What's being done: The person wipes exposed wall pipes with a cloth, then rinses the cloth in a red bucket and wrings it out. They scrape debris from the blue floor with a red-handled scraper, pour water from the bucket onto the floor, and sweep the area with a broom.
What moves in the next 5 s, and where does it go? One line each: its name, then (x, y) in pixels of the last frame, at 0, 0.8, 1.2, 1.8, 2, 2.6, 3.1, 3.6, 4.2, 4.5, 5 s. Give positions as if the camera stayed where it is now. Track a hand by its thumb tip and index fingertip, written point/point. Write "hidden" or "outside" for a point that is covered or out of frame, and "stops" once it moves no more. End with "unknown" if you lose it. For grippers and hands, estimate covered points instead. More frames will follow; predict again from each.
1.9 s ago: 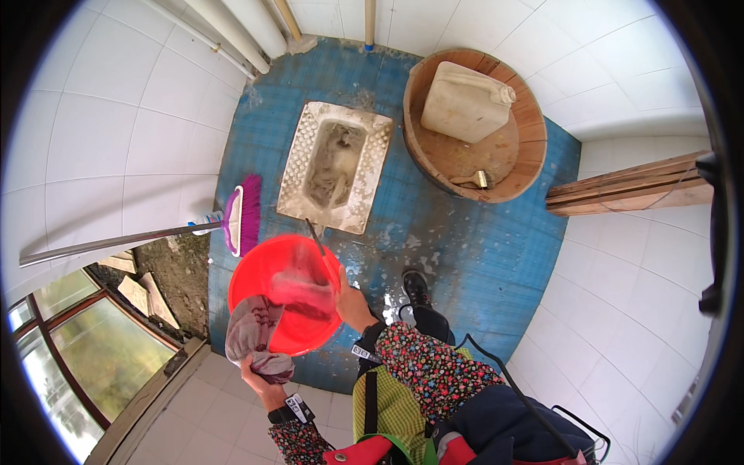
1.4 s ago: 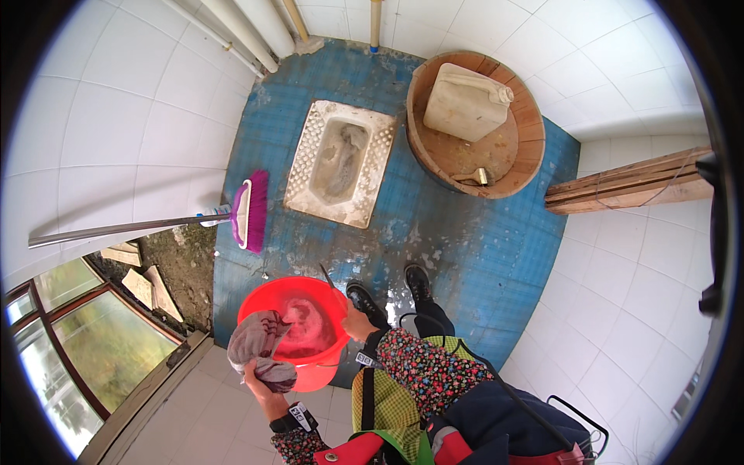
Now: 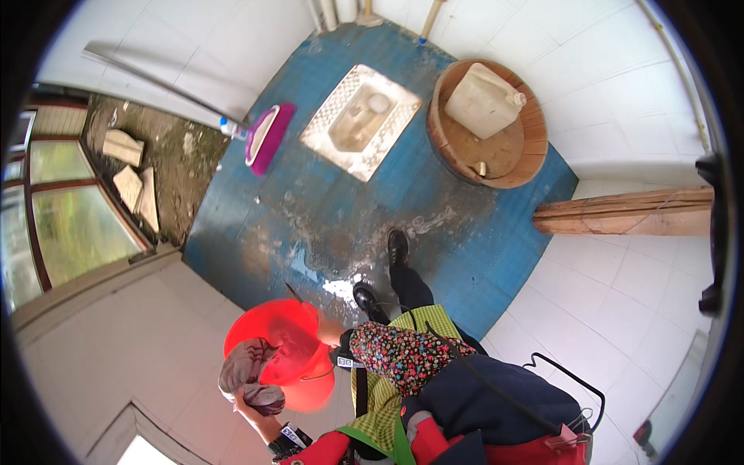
red plastic bucket: (285, 351) (276, 355) (340, 330) (432, 307) (408, 306) (317, 356) (259, 357) (275, 336) (297, 308) (283, 311) (262, 316)
grey and maroon cloth: (250, 375) (242, 382) (306, 344) (424, 307) (387, 318) (279, 357) (289, 339) (261, 332) (274, 352) (266, 353) (282, 304)
red-handled scraper: (300, 299) (308, 310) (383, 299) (455, 295) (436, 276) (337, 311) (310, 311) (319, 314) (357, 271) (334, 270) (276, 261)
left hand: (238, 389)/(243, 381) (236, 393)/(237, 380) (303, 353)/(293, 331) (419, 320)/(412, 300) (377, 333)/(374, 317) (272, 366)/(266, 349) (281, 352)/(268, 327) (251, 354)/(241, 334) (272, 364)/(261, 352) (254, 364)/(253, 352) (269, 362)/(268, 356)
right hand: (317, 327)/(321, 306) (320, 344)/(324, 324) (378, 332)/(386, 311) (445, 318)/(451, 294) (425, 313)/(436, 291) (334, 340)/(332, 331) (307, 339)/(309, 339) (310, 335)/(313, 337) (345, 309)/(346, 306) (326, 312)/(326, 309) (285, 303)/(279, 285)

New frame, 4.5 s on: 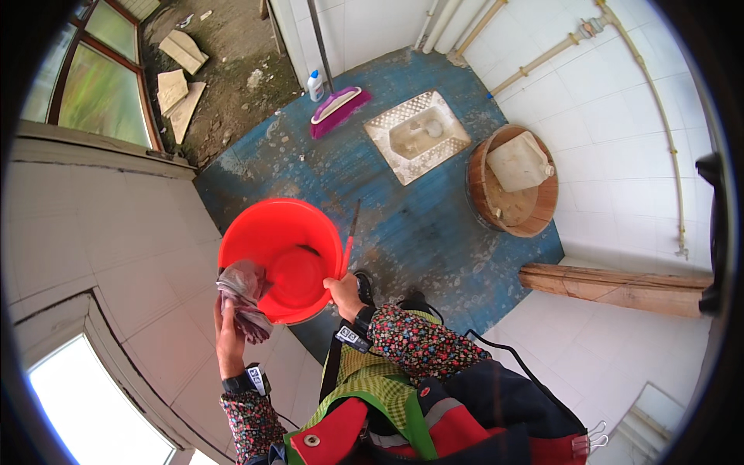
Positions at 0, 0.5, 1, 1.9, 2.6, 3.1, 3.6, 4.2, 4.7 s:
red plastic bucket: (282, 259) (255, 258) (221, 184) (233, 120) (210, 113) (228, 100) stops
grey and maroon cloth: (244, 296) (280, 255) (237, 183) (246, 122) (220, 111) hidden hidden hidden hidden
red-handled scraper: (350, 241) (297, 207) (286, 148) hidden hidden hidden hidden hidden hidden
purple broom with metal handle: (324, 60) (324, 60) (324, 60) (324, 60) (324, 60) (324, 60) (340, 36) (391, 261) (383, 186)
left hand: (228, 303)/(228, 292) (238, 310)/(239, 304) (206, 239)/(204, 233) (207, 155)/(209, 151) (208, 130)/(212, 130) (269, 24)/(264, 10) outside (370, 217)/(374, 217) (377, 120)/(365, 117)
right hand: (324, 279)/(325, 276) (288, 252)/(288, 233) (287, 170)/(294, 178) (246, 129)/(249, 130) (317, 183)/(317, 182) (268, 158)/(269, 157) (318, 85)/(300, 86) (391, 246)/(387, 244) (373, 156)/(372, 156)

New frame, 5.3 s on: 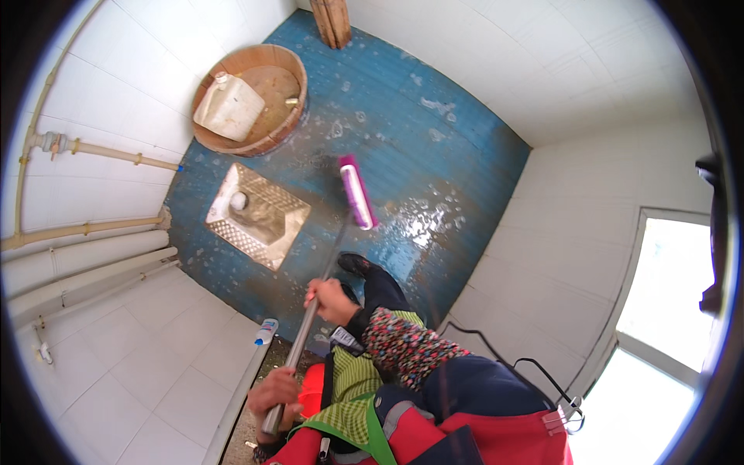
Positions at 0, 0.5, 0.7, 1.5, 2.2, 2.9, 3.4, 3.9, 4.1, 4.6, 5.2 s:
purple broom with metal handle: (335, 253) (431, 293) (363, 278) (447, 232) (487, 222) (500, 240) (451, 264) (450, 215) (492, 194) (544, 147) (522, 145)
left hand: (302, 404)/(293, 401) (400, 329)/(398, 331) (315, 380)/(313, 387) (494, 349)/(466, 359) (553, 259)/(548, 263) (514, 286)/(505, 288) (466, 320)/(458, 320) (487, 316)/(473, 315) (523, 271)/(516, 268) (576, 171)/(573, 171) (601, 151)/(591, 160)
right hand: (309, 283)/(310, 289) (396, 311)/(400, 302) (310, 317)/(313, 316) (403, 255)/(412, 264) (448, 224)/(454, 226) (469, 248)/(472, 251) (407, 272)/(411, 274) (405, 228)/(411, 232) (464, 200)/(470, 204) (528, 155)/(530, 157) (485, 159)/(489, 161)

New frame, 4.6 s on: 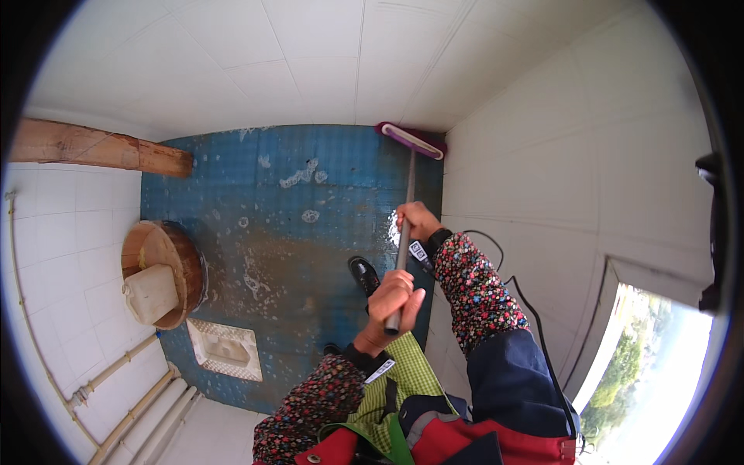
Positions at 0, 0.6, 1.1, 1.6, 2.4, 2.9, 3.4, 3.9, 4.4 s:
purple broom with metal handle: (410, 192) (351, 247) (359, 203) (319, 257) (403, 222) (378, 288) (393, 224) (295, 303) (271, 232)
left hand: (420, 292)/(408, 305) (320, 419)/(317, 420) (292, 289)/(307, 296) (300, 428)/(304, 425) (385, 340)/(387, 354) (317, 422)/(316, 433) (370, 343)/(369, 358) (318, 430)/(322, 442) (305, 353)/(315, 366)
right hand: (398, 209)/(400, 213) (316, 289)/(320, 293) (335, 228)/(334, 227) (300, 305)/(305, 307) (398, 243)/(399, 255) (349, 337)/(351, 339) (385, 254)/(387, 255) (295, 359)/(303, 354) (289, 280)/(295, 275)

